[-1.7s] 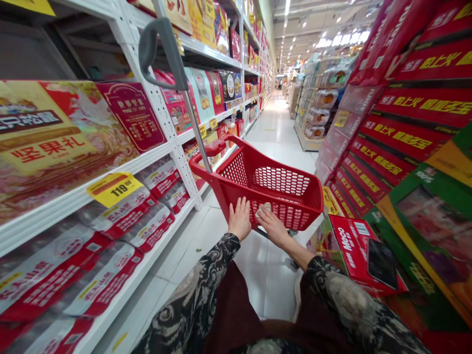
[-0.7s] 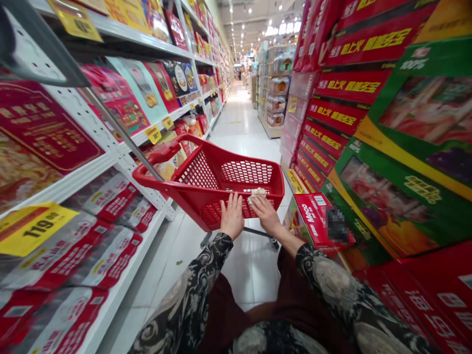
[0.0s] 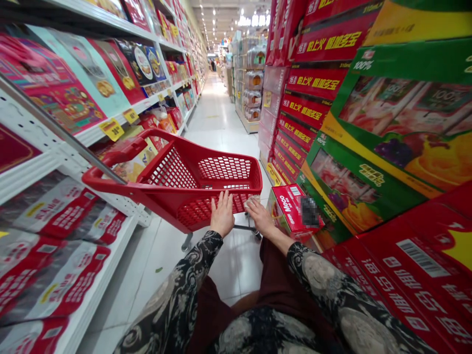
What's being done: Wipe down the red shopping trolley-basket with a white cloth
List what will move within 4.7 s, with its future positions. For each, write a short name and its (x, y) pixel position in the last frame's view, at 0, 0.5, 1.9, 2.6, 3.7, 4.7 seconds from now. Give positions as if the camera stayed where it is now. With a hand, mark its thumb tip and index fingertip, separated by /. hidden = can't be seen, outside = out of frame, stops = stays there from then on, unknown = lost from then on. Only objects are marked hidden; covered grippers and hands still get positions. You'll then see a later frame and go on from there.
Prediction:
crumpled white cloth: (252, 204) (261, 202) (238, 186) (243, 186) (254, 183) (239, 191)
left hand: (230, 214)/(231, 195) (228, 213)/(230, 195) (218, 209)/(218, 190) (246, 195)/(241, 186) (257, 199)/(259, 183) (240, 192)/(239, 191)
right hand: (253, 215)/(244, 210) (263, 211)/(254, 200) (237, 202)/(230, 188) (246, 190)/(244, 178) (260, 189)/(261, 180) (258, 201)/(254, 186)

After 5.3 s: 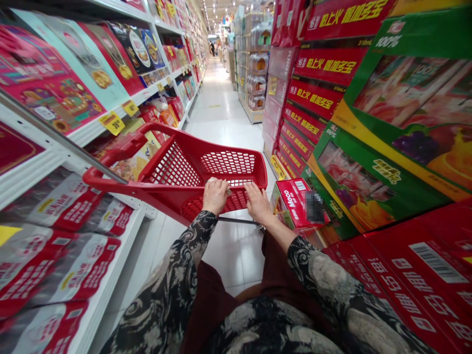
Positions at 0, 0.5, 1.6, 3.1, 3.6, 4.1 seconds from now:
red shopping trolley-basket: (195, 178) (198, 178) (201, 182) (230, 167) (237, 168) (212, 173)
crumpled white cloth: (218, 182) (222, 185) (191, 185) (245, 181) stops
left hand: (229, 188)/(230, 185) (231, 190)/(232, 187) (207, 192)/(208, 187) (251, 193)/(257, 192) unknown
right hand: (251, 201)/(243, 185) (250, 203)/(244, 188) (245, 205)/(240, 189) (258, 206)/(260, 189) (258, 210)/(261, 195) (237, 193)/(240, 182)

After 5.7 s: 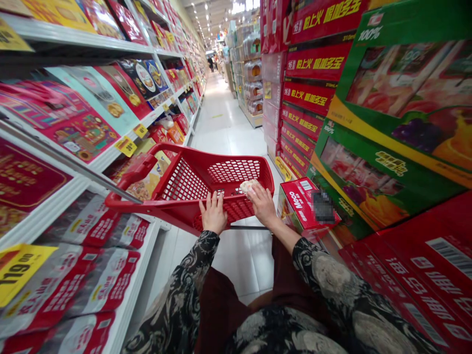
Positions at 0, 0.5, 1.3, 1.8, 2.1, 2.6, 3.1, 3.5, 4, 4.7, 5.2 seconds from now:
crumpled white cloth: (248, 187) (242, 189) (248, 189) (231, 191) (242, 187) (255, 195) (252, 194) (228, 197) (237, 196) (207, 198) (186, 198)
left hand: (224, 210)/(222, 193) (225, 211)/(222, 194) (227, 212)/(222, 194) (229, 211)/(224, 194) (242, 203)/(243, 190) (255, 201)/(254, 192) (250, 199)/(250, 191) (228, 200)/(229, 193) (235, 200)/(237, 193) (202, 203)/(205, 196) (183, 204)/(185, 197)
right hand: (256, 201)/(248, 192) (248, 203)/(241, 193) (254, 203)/(246, 193) (237, 202)/(230, 195) (244, 200)/(241, 190) (261, 203)/(257, 188) (263, 203)/(259, 185) (261, 204)/(256, 187) (252, 209)/(245, 194) (258, 205)/(250, 192) (259, 204)/(251, 192)

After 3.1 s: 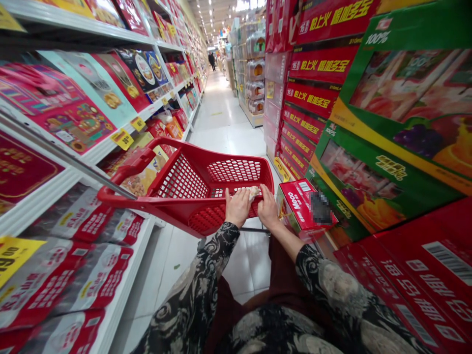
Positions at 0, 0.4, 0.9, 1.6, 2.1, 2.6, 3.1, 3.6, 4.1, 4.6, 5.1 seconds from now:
red shopping trolley-basket: (204, 189) (203, 188) (201, 188) (210, 190) (212, 190) (210, 195) (206, 199) (204, 194) (199, 199) (200, 210) (203, 220)
crumpled white cloth: (252, 193) (228, 195) (237, 194) (207, 195) (186, 194) (194, 196) (244, 205) (256, 190) (264, 194) (259, 198) (253, 207)
left hand: (250, 198)/(250, 190) (229, 198)/(229, 191) (235, 199)/(238, 191) (201, 200)/(204, 193) (183, 200)/(184, 193) (190, 200)/(192, 193) (235, 199)/(248, 194) (212, 207)/(207, 194) (214, 211)/(207, 197) (219, 221)/(211, 204) (217, 232)/(212, 214)
right hand: (264, 202)/(260, 184) (261, 203)/(256, 185) (252, 208)/(245, 192) (257, 205)/(250, 191) (259, 203)/(251, 191) (258, 204)/(249, 191) (244, 214)/(241, 197) (258, 203)/(250, 192) (268, 206)/(260, 193) (260, 209)/(252, 196) (257, 217)/(250, 203)

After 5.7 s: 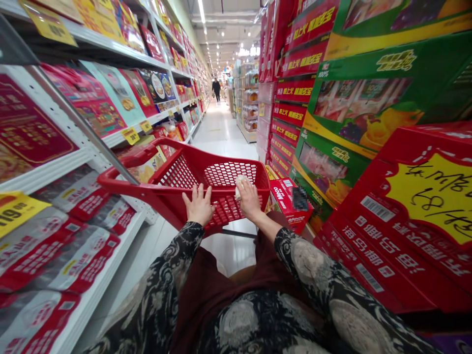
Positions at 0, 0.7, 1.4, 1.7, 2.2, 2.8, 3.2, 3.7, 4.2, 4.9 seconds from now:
red shopping trolley-basket: (201, 187) (206, 190) (206, 189) (208, 190) (211, 192) (213, 194) (210, 191) (210, 191) (207, 193) (212, 192)
crumpled white cloth: (240, 185) (235, 188) (237, 188) (251, 186) (253, 187) (236, 187) (228, 194) (219, 192) (204, 192) (195, 190)
right hand: (244, 197)/(237, 184) (241, 201)/(233, 187) (245, 200)/(236, 190) (253, 197)/(249, 183) (253, 197)/(249, 184) (241, 202)/(239, 184) (248, 207)/(241, 189) stops

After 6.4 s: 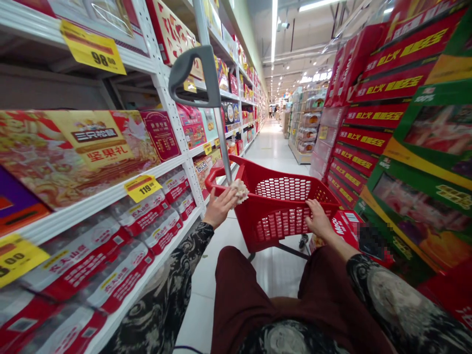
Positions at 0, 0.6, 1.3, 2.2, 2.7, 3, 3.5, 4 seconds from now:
red shopping trolley-basket: (274, 205) (275, 203) (274, 204) (271, 199) (266, 197) stops
crumpled white cloth: (239, 192) (242, 201) (262, 189) (253, 178) (245, 211) (240, 188) (250, 191) (247, 211)
left hand: (231, 201)/(239, 195) (234, 209)/(242, 204) (242, 205)/(240, 183) (229, 190)/(232, 188) (230, 191)/(236, 188) (230, 193)/(237, 190) (229, 188)/(233, 180) (231, 189)/(235, 185)
right hand: (307, 216)/(304, 201) (309, 217)/(304, 202) (263, 201)/(260, 187) (258, 193)/(251, 177) (250, 217)/(242, 210) (248, 198)/(240, 187) (254, 205)/(246, 194) (250, 218)/(243, 211)

